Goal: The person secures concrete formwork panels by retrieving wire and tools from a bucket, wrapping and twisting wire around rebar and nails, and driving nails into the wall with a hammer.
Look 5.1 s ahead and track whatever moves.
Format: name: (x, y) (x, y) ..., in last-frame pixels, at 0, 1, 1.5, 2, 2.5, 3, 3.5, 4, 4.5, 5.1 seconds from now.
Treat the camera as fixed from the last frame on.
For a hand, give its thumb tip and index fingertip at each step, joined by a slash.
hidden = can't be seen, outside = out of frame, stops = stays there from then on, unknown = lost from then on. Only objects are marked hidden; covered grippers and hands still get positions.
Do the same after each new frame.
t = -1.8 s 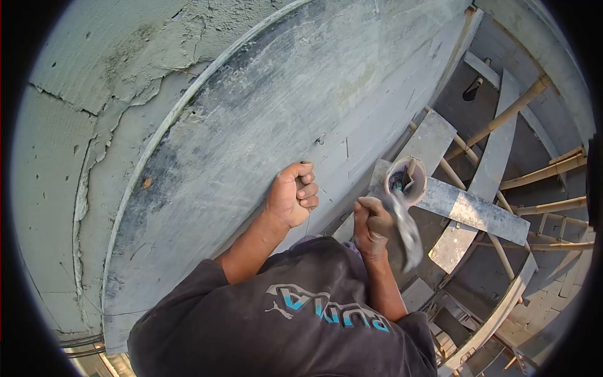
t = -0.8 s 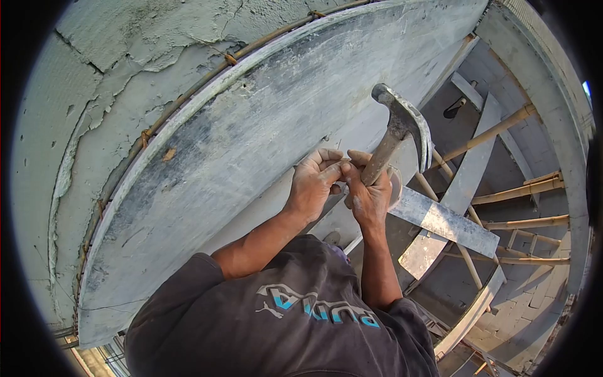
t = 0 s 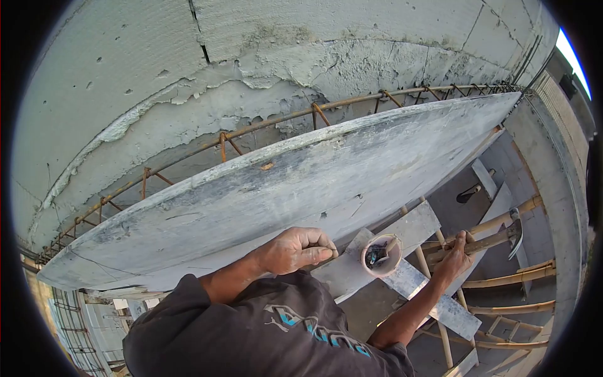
claw hammer with wooden handle: (486, 242) (414, 214) (423, 214) (457, 245) (381, 276) (376, 286) (377, 260) (346, 262) (322, 274) (343, 264)
thin tie wire: hidden (300, 197) (339, 217) (368, 233) hidden hidden hidden hidden hidden hidden
left hand: (328, 253)/(333, 254) (261, 220)/(264, 197) (297, 229)/(301, 220) (355, 238)/(354, 235) (333, 273)/(330, 270) (336, 273)/(333, 272) (381, 245)/(378, 253) (348, 255)/(345, 261) (323, 270)/(322, 277) (345, 261)/(343, 266)
right hand: (463, 232)/(462, 232) (385, 204)/(387, 206) (400, 207)/(406, 205) (426, 241)/(434, 232) (361, 286)/(361, 283) (360, 299)/(360, 298) (371, 268)/(369, 271) (375, 248)/(374, 251) (372, 249)/(372, 253) (381, 247)/(380, 248)

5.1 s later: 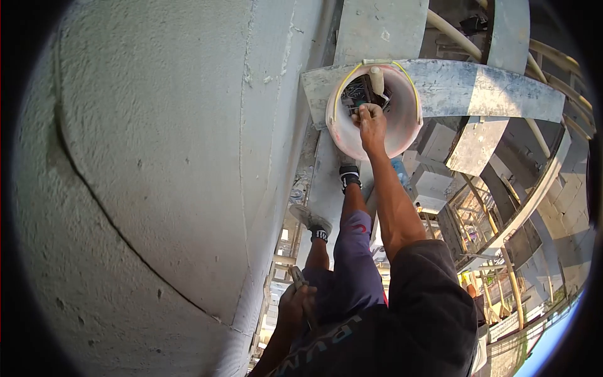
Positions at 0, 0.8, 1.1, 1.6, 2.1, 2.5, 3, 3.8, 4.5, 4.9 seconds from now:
claw hammer with wooden handle: (304, 295) outside outside hidden hidden hidden hidden hidden hidden hidden
left hand: (303, 286)/(310, 287) outside outside outside unknown
right hand: (361, 108)/(360, 108) outside outside unknown

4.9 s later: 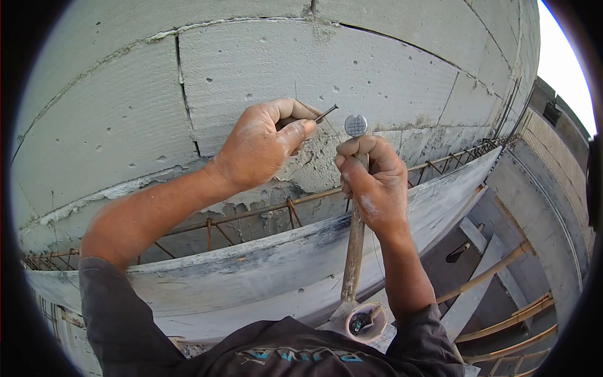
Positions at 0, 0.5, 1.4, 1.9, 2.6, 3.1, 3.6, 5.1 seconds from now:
claw hammer with wooden handle: (359, 193) (380, 176) (363, 187) (365, 187) (362, 193) (390, 167) hidden (370, 201)
thin tie wire: (372, 236) (346, 166) (346, 231) (360, 225) hidden hidden hidden (362, 238)
steel nail: (325, 114) (341, 177) (321, 106) (328, 116) hidden hidden hidden (337, 146)
left hand: (310, 129)/(313, 131) (316, 177)/(328, 171) (303, 124)/(350, 114) (295, 127)/(317, 112) (321, 138)/(302, 129) (332, 150)/(313, 136) (350, 188)/(357, 174) (326, 154)/(331, 138)
right hand: (343, 161)/(339, 156) (360, 144)/(355, 141) (357, 124)/(334, 123) (339, 138)/(327, 132) (333, 141)/(332, 136) (374, 138)/(374, 129) (322, 132)/(322, 117) (351, 146)/(342, 165)

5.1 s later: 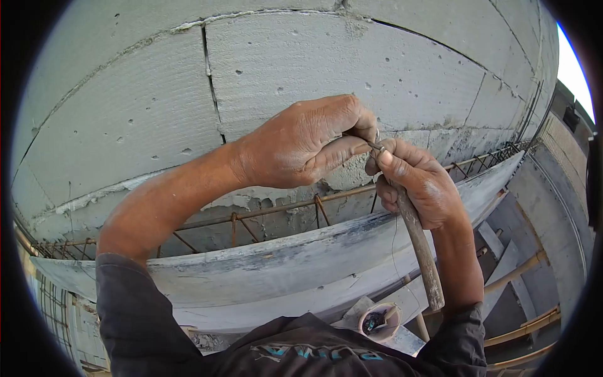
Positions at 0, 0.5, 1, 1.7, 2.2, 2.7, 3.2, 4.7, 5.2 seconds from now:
claw hammer with wooden handle: (403, 203) (419, 188) (541, 178) (431, 121) (437, 118) (407, 123) (438, 103) (502, 133) (422, 129)
thin tie wire: (394, 240) (402, 207) (403, 207) (403, 192) (396, 184) (399, 209) (410, 203) (420, 197) (419, 203)
steel nail: (373, 145) (334, 118) (330, 111) (337, 109) (341, 110) (341, 104) (340, 99) (363, 100) (360, 103)
left hand: (361, 153)/(368, 137) (331, 124)/(342, 114) (333, 119)/(338, 110) (338, 118)/(340, 107) (337, 117)/(337, 107) (344, 116)/(344, 109) (341, 115)/(346, 106) (365, 105)/(367, 96) (358, 186)/(347, 168)
right hand: (387, 146)/(376, 165) (425, 152)/(417, 130) (551, 155)/(559, 134) (432, 141)/(438, 122) (423, 138)/(432, 124) (401, 148)/(405, 133) (420, 133)/(428, 124) (452, 140)/(455, 136) (428, 138)/(437, 134)

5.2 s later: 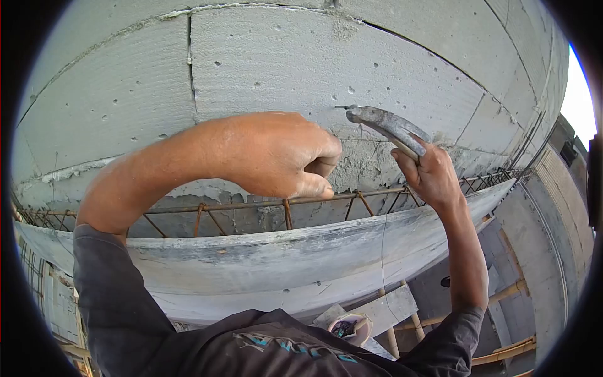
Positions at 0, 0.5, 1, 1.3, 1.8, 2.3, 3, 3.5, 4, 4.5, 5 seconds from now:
claw hammer with wooden handle: (403, 141) (458, 120) (460, 166) (479, 138) (394, 122) (422, 129) (394, 123) (427, 120) (439, 282) (373, 304) (330, 300)
thin tie wire: (385, 221) (385, 221) (385, 221) (385, 221) (385, 221) (385, 221) (385, 221) (385, 221) (382, 246) (370, 270) (338, 263)
left hand: (320, 193)/(313, 172) (362, 245)/(388, 186) (349, 251)/(386, 199) (347, 249)/(374, 202) (350, 256)/(350, 213) (370, 234)/(344, 217) (369, 230)/(352, 214) (370, 227)/(359, 212) (364, 230)/(370, 225) (361, 232)/(369, 213) (358, 237)/(366, 216)
right hand: (408, 152)/(420, 148) (439, 144)/(441, 144) (413, 145)/(417, 137) (418, 139)/(423, 140) (397, 136)/(407, 132) (390, 138)/(406, 138) (390, 139)/(403, 134) (411, 138)/(428, 139) (408, 302)/(422, 285) (355, 301)/(357, 301) (314, 292)/(315, 293)

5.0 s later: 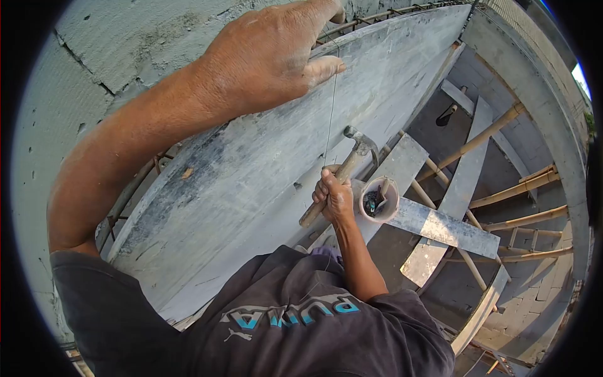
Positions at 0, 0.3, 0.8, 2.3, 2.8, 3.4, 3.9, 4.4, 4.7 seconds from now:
claw hammer with wooden handle: (345, 170) (340, 170) (344, 168) (359, 156) (343, 172) (349, 173) (357, 159) (331, 191) (354, 163)
thin tie wire: (330, 127) (321, 134) (318, 138) (320, 126) (328, 111) (335, 124) (329, 107) (323, 130) (327, 118)
left hand: (330, 62)/(326, 37) (308, 188)/(335, 120) (307, 190)/(313, 192) (317, 162)/(324, 156) (317, 163)/(322, 163) (318, 167)/(322, 163) (315, 167)/(325, 160) (312, 181)/(318, 180) (315, 174)/(326, 168)
right hand: (324, 170)/(326, 171) (319, 170)/(321, 171) (323, 164)/(324, 167) (339, 153)/(339, 153) (322, 170)/(321, 166) (331, 167)/(331, 164) (338, 151)/(337, 151) (322, 173)/(322, 166) (335, 155)/(337, 153)

